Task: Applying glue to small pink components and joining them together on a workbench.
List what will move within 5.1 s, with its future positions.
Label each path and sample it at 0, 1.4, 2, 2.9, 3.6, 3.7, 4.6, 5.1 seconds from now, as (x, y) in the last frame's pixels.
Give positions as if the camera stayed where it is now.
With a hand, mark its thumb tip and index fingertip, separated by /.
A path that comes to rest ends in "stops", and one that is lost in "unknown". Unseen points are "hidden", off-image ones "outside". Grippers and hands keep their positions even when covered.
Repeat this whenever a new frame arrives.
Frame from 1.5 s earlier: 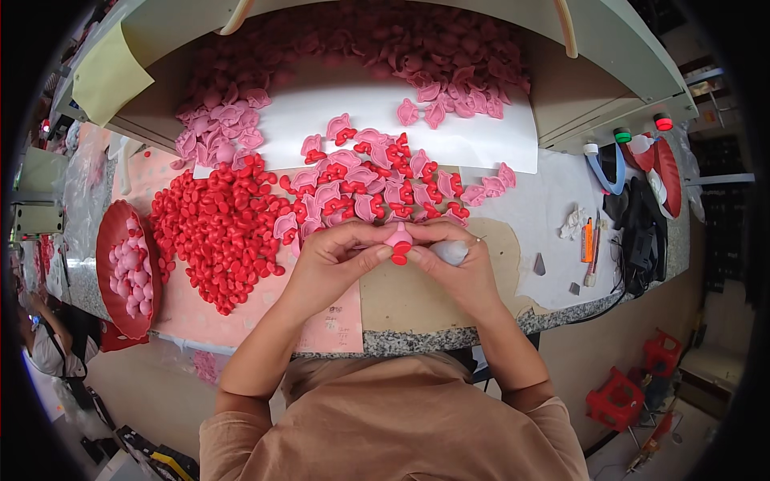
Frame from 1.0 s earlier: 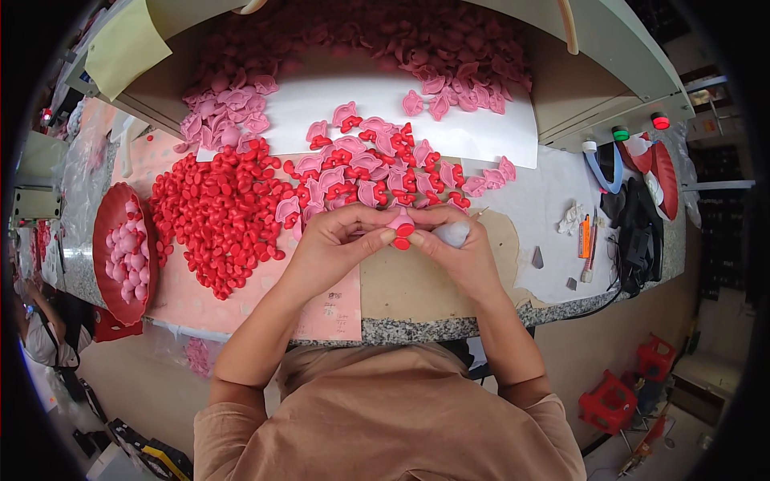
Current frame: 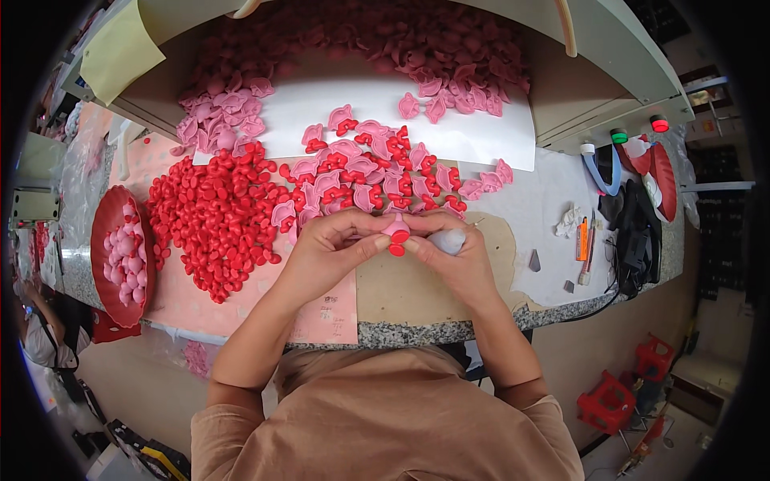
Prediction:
pink plastic piece with red bow: (398, 234) (398, 235) (397, 231) (396, 236) (388, 244) (388, 246) (393, 250) (387, 256)
small translucent glue bottle: (448, 242) (448, 243) (446, 249) (561, 217) (444, 245) (447, 250) (454, 252) (445, 252)
crumpled white tissue: (568, 220) (568, 220) (568, 220) (554, 211) (407, 237) (412, 238) (418, 245) (410, 251)
right hand: (408, 246)/(406, 223) (409, 246)/(406, 225) (412, 243)/(413, 224) (556, 218)/(564, 205) (408, 245)/(407, 215) (410, 246)/(409, 218) (416, 248)/(418, 225) (414, 254)/(416, 228)

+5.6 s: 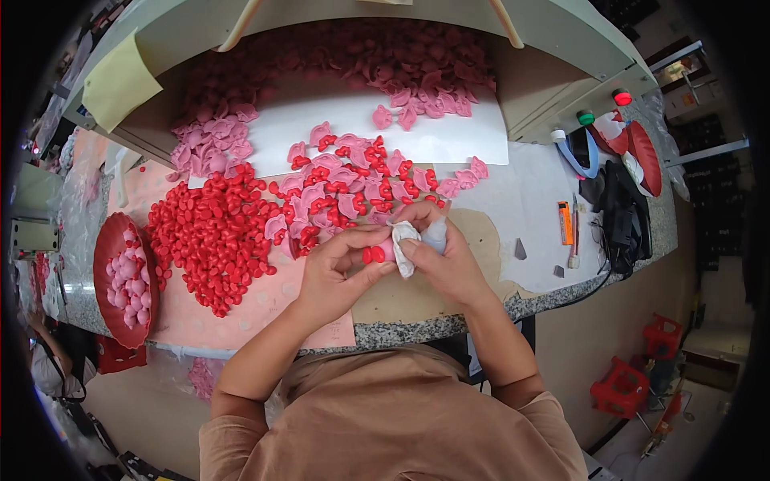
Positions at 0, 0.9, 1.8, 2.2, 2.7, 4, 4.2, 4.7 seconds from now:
pink plastic piece with red bow: (379, 251) (387, 245) (387, 241) (387, 238) (389, 239) (391, 240) (393, 242) (392, 248)
small translucent glue bottle: (434, 236) (438, 230) (465, 230) (574, 236) (565, 234) (424, 252) (423, 254) (423, 263)
crumpled white tissue: (404, 245) (410, 231) (435, 224) (556, 222) (545, 221) stops
left hand: (390, 269)/(386, 237) (393, 262)/(388, 230) (387, 258)/(383, 232) (387, 252)/(381, 228) (386, 254)/(384, 224) (376, 243)/(384, 219) (377, 242)/(387, 218) (374, 249)/(387, 226)
right hand: (405, 248)/(405, 224) (406, 233)/(407, 214) (435, 228)/(439, 214) (560, 220)/(564, 213) (548, 215)/(551, 207) (388, 259)/(397, 224) (388, 260)/(398, 224) (387, 263)/(396, 231)

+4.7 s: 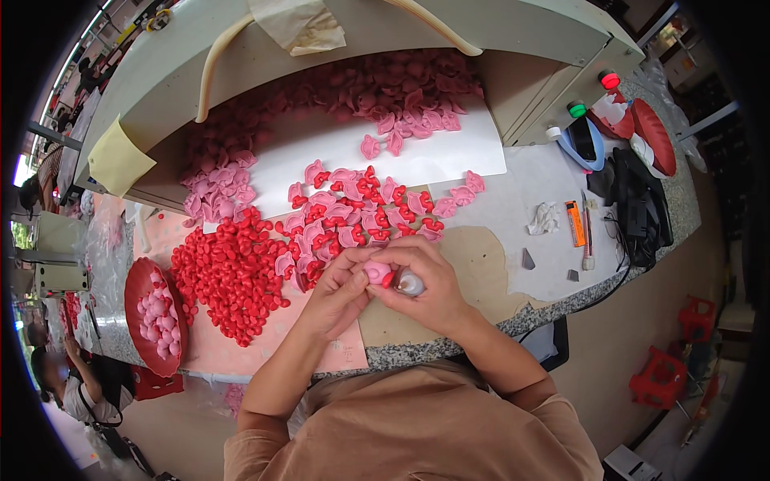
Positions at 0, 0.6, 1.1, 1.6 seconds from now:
pink plastic piece with red bow: (379, 273) (383, 276) (364, 270) (365, 261)
right hand: (377, 288)/(379, 256) (380, 288)/(381, 258) (371, 300)/(370, 244) (377, 281)/(373, 242)

